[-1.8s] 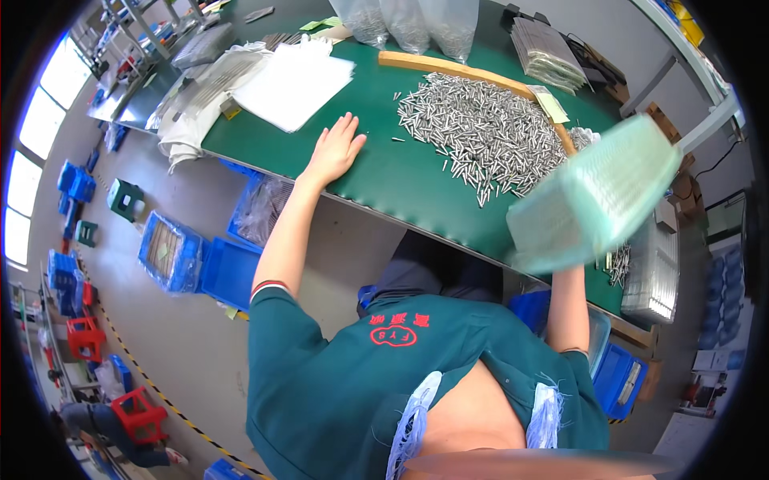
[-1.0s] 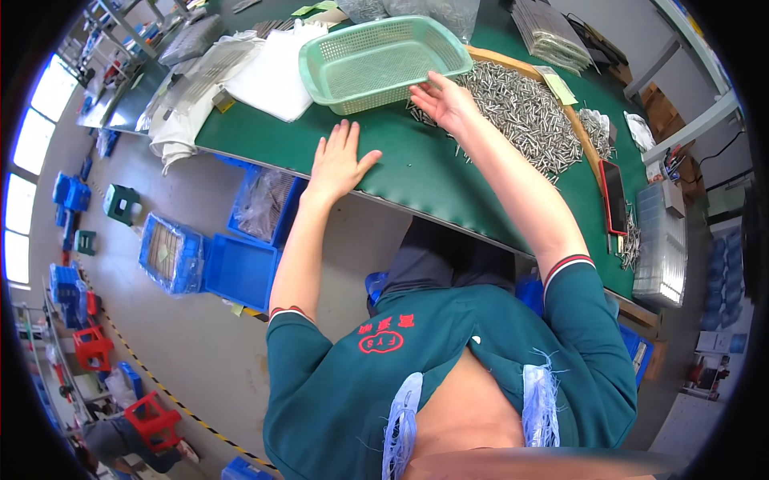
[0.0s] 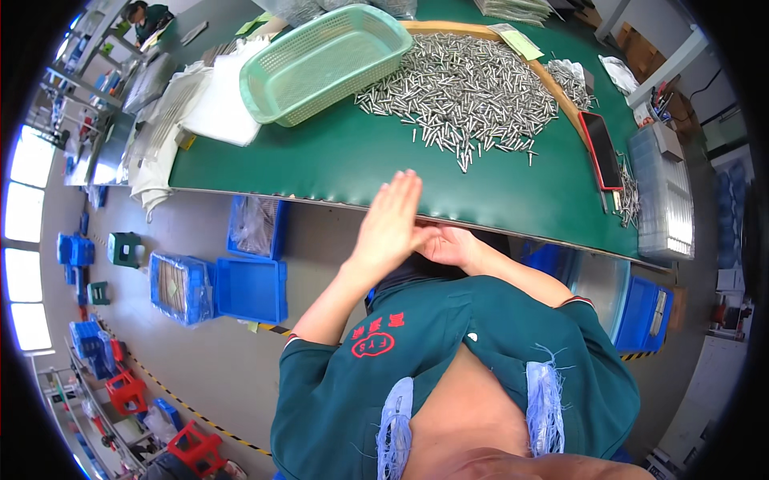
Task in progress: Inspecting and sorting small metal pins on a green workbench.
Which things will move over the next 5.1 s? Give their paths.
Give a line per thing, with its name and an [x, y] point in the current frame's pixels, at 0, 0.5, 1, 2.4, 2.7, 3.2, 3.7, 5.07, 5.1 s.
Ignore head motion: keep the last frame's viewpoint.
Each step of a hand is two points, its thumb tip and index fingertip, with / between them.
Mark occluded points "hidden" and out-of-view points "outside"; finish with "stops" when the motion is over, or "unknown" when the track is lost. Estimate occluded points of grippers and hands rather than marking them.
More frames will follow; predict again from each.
left hand: [432, 230]/[415, 180] [401, 131]/[388, 125] [431, 232]/[428, 228] [517, 227]/[542, 214] [493, 205]/[507, 196] [411, 159]/[406, 151] [423, 153]/[425, 138] [444, 82]/[448, 76] [436, 79]/[438, 73]
right hand: [423, 204]/[403, 206] [431, 213]/[405, 216] [439, 214]/[417, 220] [539, 192]/[523, 178] [640, 194]/[630, 154] [658, 175]/[664, 155] [462, 153]/[460, 136] [529, 109]/[512, 99] [537, 107]/[522, 96]

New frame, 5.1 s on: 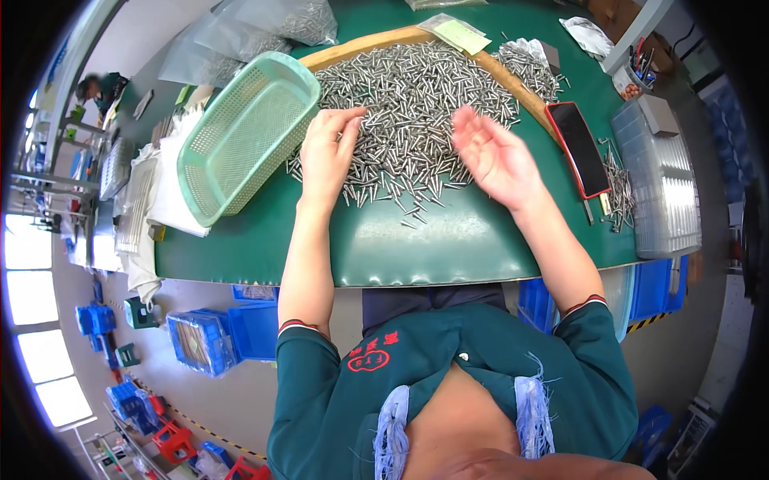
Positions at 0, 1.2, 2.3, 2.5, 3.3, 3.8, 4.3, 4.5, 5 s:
green plastic mesh basket: [246, 138] [246, 138] [246, 138] [246, 138] [248, 130] [356, 366] [427, 274] [425, 289] [425, 297]
left hand: [360, 121]/[363, 112] [387, 129]/[388, 116] [367, 114]/[367, 100] [370, 114]/[369, 101] [238, 174]/[237, 162] [283, 421]/[278, 403] [398, 324]/[408, 313] [396, 354]/[406, 338] [401, 278]/[401, 272]
right hand: [488, 116]/[466, 109] [445, 118]/[450, 114] [623, 140]/[625, 142] [638, 162]/[636, 153] [541, 273]/[538, 260] [553, 347]/[545, 309] [454, 332]/[452, 311] [463, 343]/[450, 333] [447, 342]/[450, 337]

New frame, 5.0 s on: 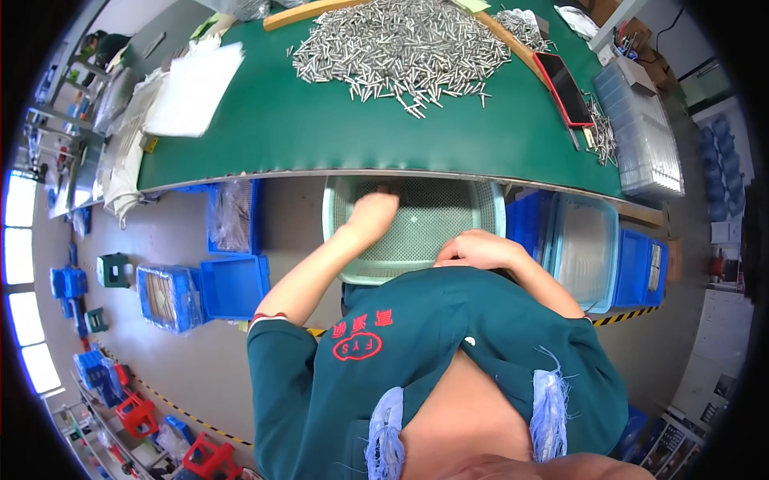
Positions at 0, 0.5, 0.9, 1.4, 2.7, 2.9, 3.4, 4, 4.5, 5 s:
small bunch of metal pins: hidden hidden [418, 142] [419, 156] [426, 153] [427, 168] [425, 164] [433, 193] [430, 200] [423, 192]
left hand: [388, 209]/[389, 205] [404, 146]/[406, 130] [414, 155]/[409, 139] [393, 160]/[400, 146] [411, 160]/[407, 144] [409, 171]/[407, 154] [407, 175]/[408, 162] [419, 190]/[442, 197] [435, 198]/[447, 202] [430, 192]/[441, 198]
right hand: [437, 268]/[438, 269] [438, 146]/[439, 136] [430, 143]/[424, 134] [425, 160]/[425, 147] [425, 164]/[425, 132] [427, 177]/[422, 147] [435, 174]/[432, 148] [433, 193]/[433, 177] [440, 197]/[428, 170] [440, 193]/[429, 175]

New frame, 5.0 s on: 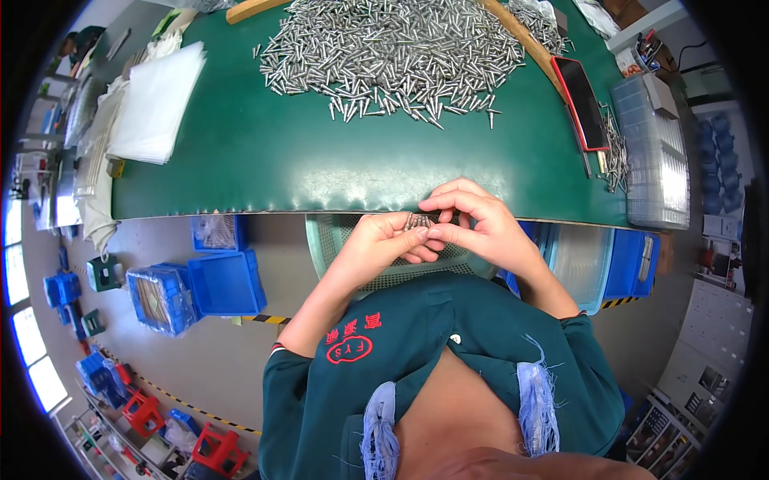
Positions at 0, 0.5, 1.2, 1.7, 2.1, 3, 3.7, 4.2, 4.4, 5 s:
small bunch of metal pins: [417, 222] [416, 220] [401, 213] [403, 213] [418, 213] [399, 245] stops
small bunch of metal pins: hidden hidden hidden hidden hidden [421, 117] [403, 167] [411, 160] [413, 187] [424, 216]
left hand: [425, 228]/[436, 229] [423, 227]/[431, 227] [410, 216]/[423, 212] [411, 215]/[426, 218] [419, 230]/[428, 215] [421, 129]/[418, 110] [383, 181]/[376, 173] [394, 175]/[395, 159] [392, 200]/[396, 185] [409, 216]/[435, 224]
right hand: [435, 232]/[424, 211] [434, 225]/[430, 217] [501, 51]/[487, 47] [422, 208]/[405, 188] [427, 192]/[415, 195] [434, 145]/[435, 124] [414, 180]/[402, 143] [413, 171]/[406, 136] [415, 198]/[411, 177] [426, 224]/[425, 207]

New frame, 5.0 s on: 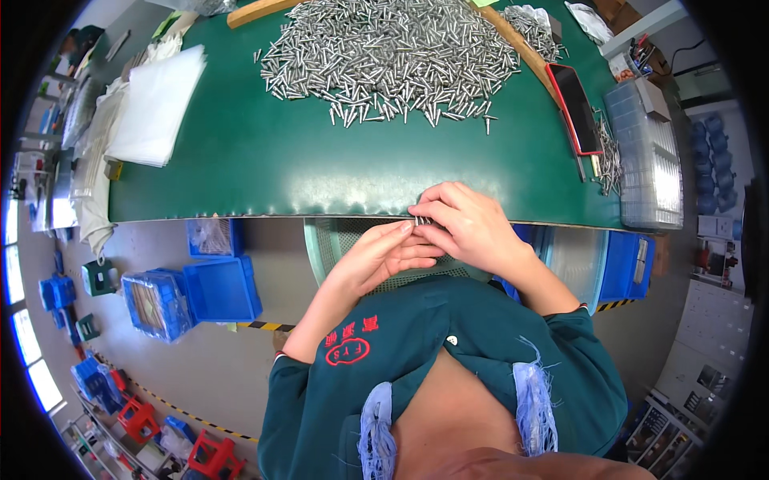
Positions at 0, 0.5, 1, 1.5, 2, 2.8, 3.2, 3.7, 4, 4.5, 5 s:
small bunch of metal pins: [422, 221] [419, 229] [415, 229] [442, 208] [403, 241] hidden hidden hidden hidden hidden hidden
left hand: [407, 221]/[432, 228] [422, 235]/[432, 237] [425, 233]/[433, 237] [387, 219]/[396, 197] [370, 144]/[369, 123] [395, 196]/[394, 175] [388, 202]/[383, 183] [365, 185]/[358, 178] [405, 198]/[401, 187] [394, 203]/[393, 184] [385, 192]/[379, 184]
right hand: [424, 228]/[423, 212] [431, 239]/[418, 214] [427, 233]/[415, 216] [447, 191]/[433, 195] [420, 162]/[416, 140] [442, 183]/[437, 176] [424, 196]/[417, 182] [418, 188]/[427, 178] [425, 196]/[430, 180] [429, 194]/[438, 186] [425, 195]/[429, 175]

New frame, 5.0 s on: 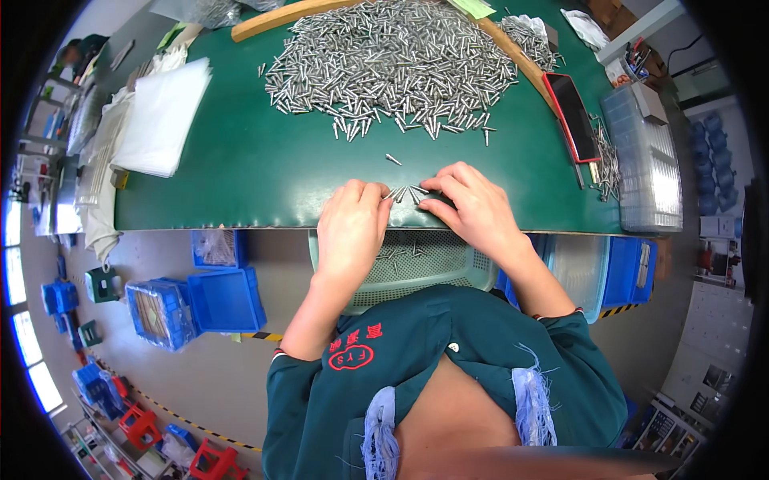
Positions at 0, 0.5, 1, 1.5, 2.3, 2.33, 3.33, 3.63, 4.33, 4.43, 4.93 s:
green plastic mesh basket: [406, 258] [406, 258] [406, 258] [406, 258] [406, 258] [406, 258] [406, 258] [406, 258] [406, 258] [404, 257] [387, 251]
small bunch of metal pins: [406, 193] [408, 199] [420, 228] [424, 237] [417, 231] [416, 231] [413, 246] stops
left hand: [387, 204]/[381, 196] [391, 214]/[391, 203] [402, 233]/[426, 237] [422, 240]/[437, 241] [419, 236]/[434, 232] [419, 237]/[433, 230] [348, 217]/[352, 199] [356, 183]/[373, 158] [314, 245]/[288, 223] [338, 238]/[317, 216] [325, 239]/[303, 209]
right hand: [426, 206]/[429, 187] [406, 215]/[409, 189] [424, 237]/[418, 221] [436, 243]/[417, 217] [428, 237]/[416, 222] [427, 235]/[416, 221] [462, 153]/[458, 142] [467, 168]/[456, 149] [508, 220]/[513, 209] [476, 174]/[478, 162] [381, 97]/[378, 60]

